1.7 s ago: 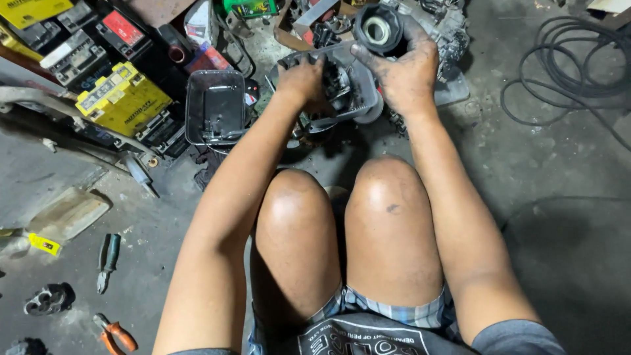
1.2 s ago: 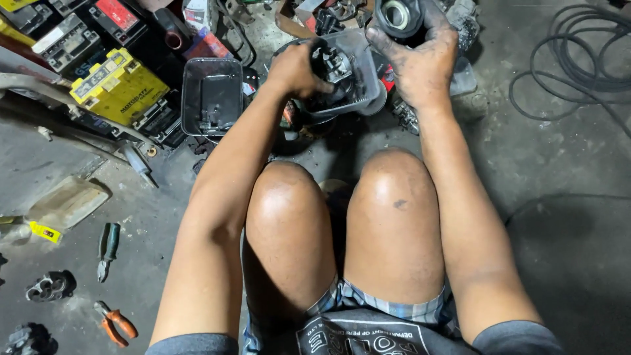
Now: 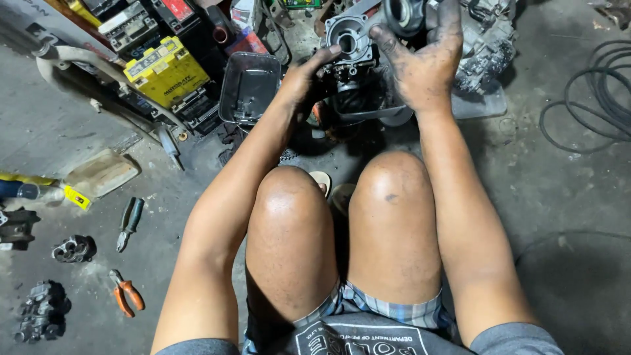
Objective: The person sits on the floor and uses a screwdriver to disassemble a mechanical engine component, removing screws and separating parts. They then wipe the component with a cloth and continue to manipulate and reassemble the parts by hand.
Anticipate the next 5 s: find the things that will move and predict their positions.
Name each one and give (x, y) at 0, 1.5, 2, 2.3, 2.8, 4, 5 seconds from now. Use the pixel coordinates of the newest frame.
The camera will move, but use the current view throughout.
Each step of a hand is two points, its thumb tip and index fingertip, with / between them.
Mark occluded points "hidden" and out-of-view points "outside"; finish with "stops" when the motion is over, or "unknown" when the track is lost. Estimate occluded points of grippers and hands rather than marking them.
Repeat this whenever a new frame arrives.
metal carburetor body: (347, 59) (337, 72) (338, 71) (336, 73) (334, 73) (336, 74) (338, 76)
black rubber diaphragm with white centre: (402, 13) (347, 32) (348, 31) (346, 35) (339, 38) (349, 47) (338, 56)
left hand: (332, 51)/(339, 59) (320, 57)/(335, 53) (323, 52)/(334, 55) (322, 58)/(335, 58) (317, 57)/(334, 51) (321, 60)/(333, 65) (321, 54)/(329, 52)
right hand: (374, 32)/outside (336, 58)/(353, 17) (336, 53)/(355, 14) (334, 61)/outside (335, 59)/outside (372, 29)/(367, 23) (358, 40)/(363, 38)

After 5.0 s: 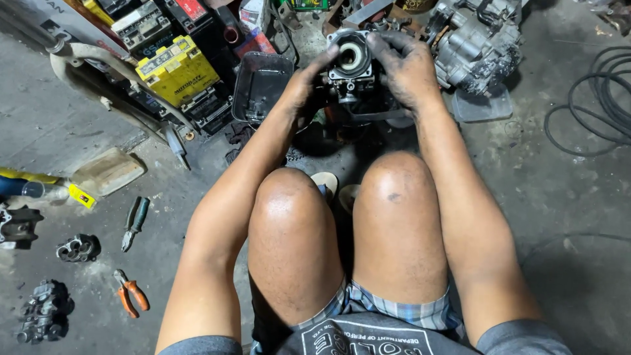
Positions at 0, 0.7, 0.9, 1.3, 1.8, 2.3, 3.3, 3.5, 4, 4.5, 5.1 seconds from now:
metal carburetor body: (348, 75) (331, 68) (318, 70) (305, 74) (308, 76) (314, 75) (326, 74) (325, 76) (320, 82) stops
black rubber diaphragm with white centre: (349, 55) (329, 48) (314, 50) (301, 54) (305, 57) (310, 56) (321, 54) hidden hidden hidden hidden
round domed carburetor cap: hidden hidden (369, 79) (367, 84) (360, 83) (363, 79) (346, 42) (333, 48) (322, 55) stops
left hand: (333, 52)/(339, 52) (310, 47)/(329, 49) (294, 48)/(316, 48) (270, 46)/(298, 45) (274, 48)/(294, 44) (275, 44)/(303, 45) (295, 37)/(326, 42) (295, 41)/(326, 43) (291, 42)/(321, 43) (289, 43)/(323, 43) (286, 44)/(319, 37)
right hand: (371, 39)/(374, 38) (359, 37)/(356, 35) (374, 34)/(374, 26) (381, 93)/(374, 77) (386, 93)/(370, 64) (383, 95)/(370, 71) (339, 75)/(362, 23) (331, 79)/(342, 27) (323, 82)/(324, 38) (317, 81)/(322, 40) (319, 84)/(316, 36)

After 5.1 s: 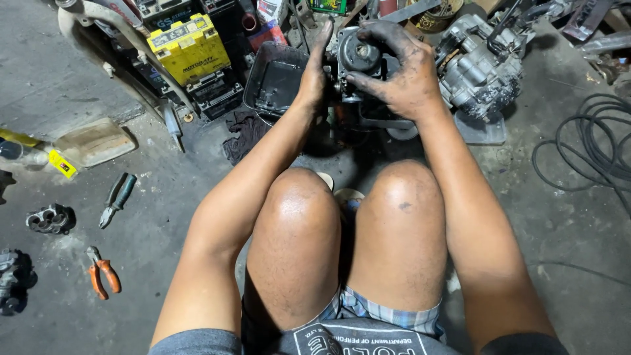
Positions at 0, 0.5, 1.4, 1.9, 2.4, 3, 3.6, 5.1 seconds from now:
metal carburetor body: (347, 77) (347, 77) (348, 68) (334, 64) (328, 52) (328, 38) (334, 36) (376, 39)
round domed carburetor cap: (361, 51) (361, 51) (350, 44) (339, 46) (337, 45) (349, 48) (359, 48) (403, 39)
left hand: (324, 31)/(355, 31) (358, 54)/(330, 58) (342, 43)/(319, 59) (333, 54)/(309, 43) (335, 53)/(304, 31) (351, 62)/(307, 19) (362, 65)/(307, 10) (408, 49)/(351, 25)
right hand: (352, 77)/(362, 28) (355, 78)/(367, 27) (399, 79)/(403, 75) (387, 78)/(389, 77) (383, 66)/(390, 60) (382, 31)/(382, 23) (386, 30)/(390, 21) (447, 26)/(448, 32)

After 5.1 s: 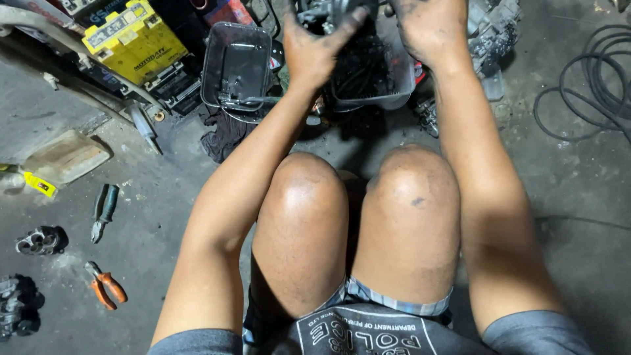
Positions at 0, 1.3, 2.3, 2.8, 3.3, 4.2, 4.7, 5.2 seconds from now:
metal carburetor body: (323, 14) (266, 34) (302, 32) (303, 32) (300, 30) (265, 32) (244, 34) (243, 36)
round domed carburetor cap: (353, 10) hidden (300, 13) (301, 12) (296, 10) (255, 11) (231, 11) (229, 13)
left hand: (358, 21)/(296, 1) (258, 27)/(222, 20) (285, 21)/(266, 12) (286, 21)/(268, 11) (280, 16)/(278, 8) (238, 21)/(248, 8) (221, 23)/(232, 15) (215, 27)/(226, 20)
right hand: outside (369, 62)/(383, 56) (354, 30)/(355, 9) (359, 30)/(360, 1) (360, 28)/(363, 0) (365, 46)/(362, 33) (310, 81)/(315, 62) (320, 82)/(325, 82)

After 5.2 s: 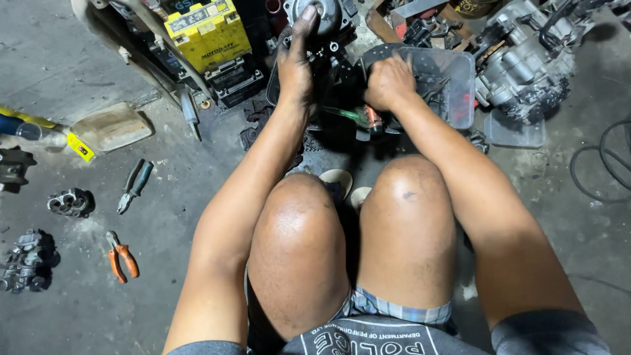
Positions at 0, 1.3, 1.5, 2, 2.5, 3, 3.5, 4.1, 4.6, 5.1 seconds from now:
metal carburetor body: (325, 37) (354, 36) (363, 41) (371, 47) (377, 66) (377, 71) (386, 78) (374, 92) (371, 87) (367, 84)
round domed carburetor cap: (318, 14) (345, 13) (353, 19) (360, 21) (375, 43) (377, 50) (384, 57) (367, 73) (364, 75) (359, 76)
orange and black screwdriver handle: (373, 116) (415, 83) (419, 87) (418, 103) (412, 109) (420, 115) (421, 117) (417, 119) (414, 122) (417, 126)
steel screwdriver shaft: (363, 71) (441, 9) (448, 11) (429, 35) (423, 41) (418, 50) (421, 53) (411, 58) (402, 62) (391, 69)
left hand: (307, 25)/(310, 20) (341, 21)/(334, 25) (347, 26)/(348, 26) (349, 21)/(359, 22) (369, 39)/(364, 46) (367, 45)/(344, 56) (383, 49)/(365, 63) (370, 63)/(344, 64) (378, 68)/(345, 60) (375, 85)/(350, 55)
right hand: (377, 93)/(382, 95) (439, 12)/(425, 16) (443, 22)/(420, 20) (399, 49)/(402, 30) (397, 61)/(399, 61) (400, 70)/(401, 67) (405, 76)/(405, 76) (392, 79)/(403, 83) (388, 86)/(396, 82) (386, 96)/(399, 79)

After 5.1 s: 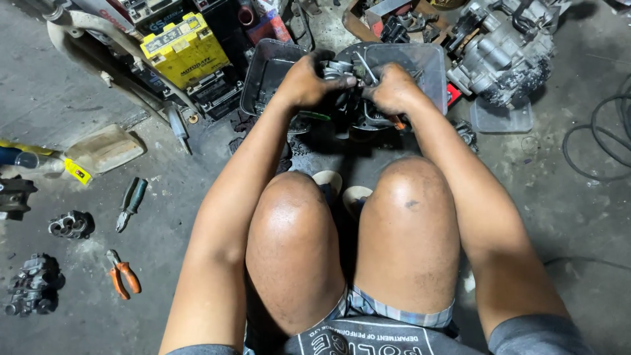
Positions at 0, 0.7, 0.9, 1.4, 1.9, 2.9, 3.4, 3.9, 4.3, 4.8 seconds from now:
metal carburetor body: (340, 85) (336, 85) (336, 82) (336, 81) (335, 81) (338, 106) stops
round domed carburetor cap: (336, 77) (333, 77) (333, 74) (334, 73) (333, 74) hidden hidden hidden (325, 84) (325, 84)
orange and black screwdriver handle: (397, 121) (399, 124) (399, 122) (394, 121) (393, 121) (376, 72) (337, 39) (329, 45) (356, 32) (391, 16)
steel screwdriver shaft: (366, 67) (360, 75) (360, 74) (360, 71) (359, 72) outside outside outside outside outside
left hand: (352, 85)/(326, 58) (347, 95)/(330, 58) (346, 93)/(331, 59) (347, 92)/(330, 58) (346, 92)/(328, 54) (380, 54)/(373, 43) (319, 5)/outside outside outside (308, 11)/outside
right hand: (365, 95)/(377, 76) (358, 99)/(366, 92) (361, 99)/(368, 93) (355, 98)/(363, 75) (352, 99)/(363, 79) outside/(373, 12) (332, 43)/(342, 10) (328, 41)/(327, 40) (340, 35)/(352, 21) (368, 30)/outside

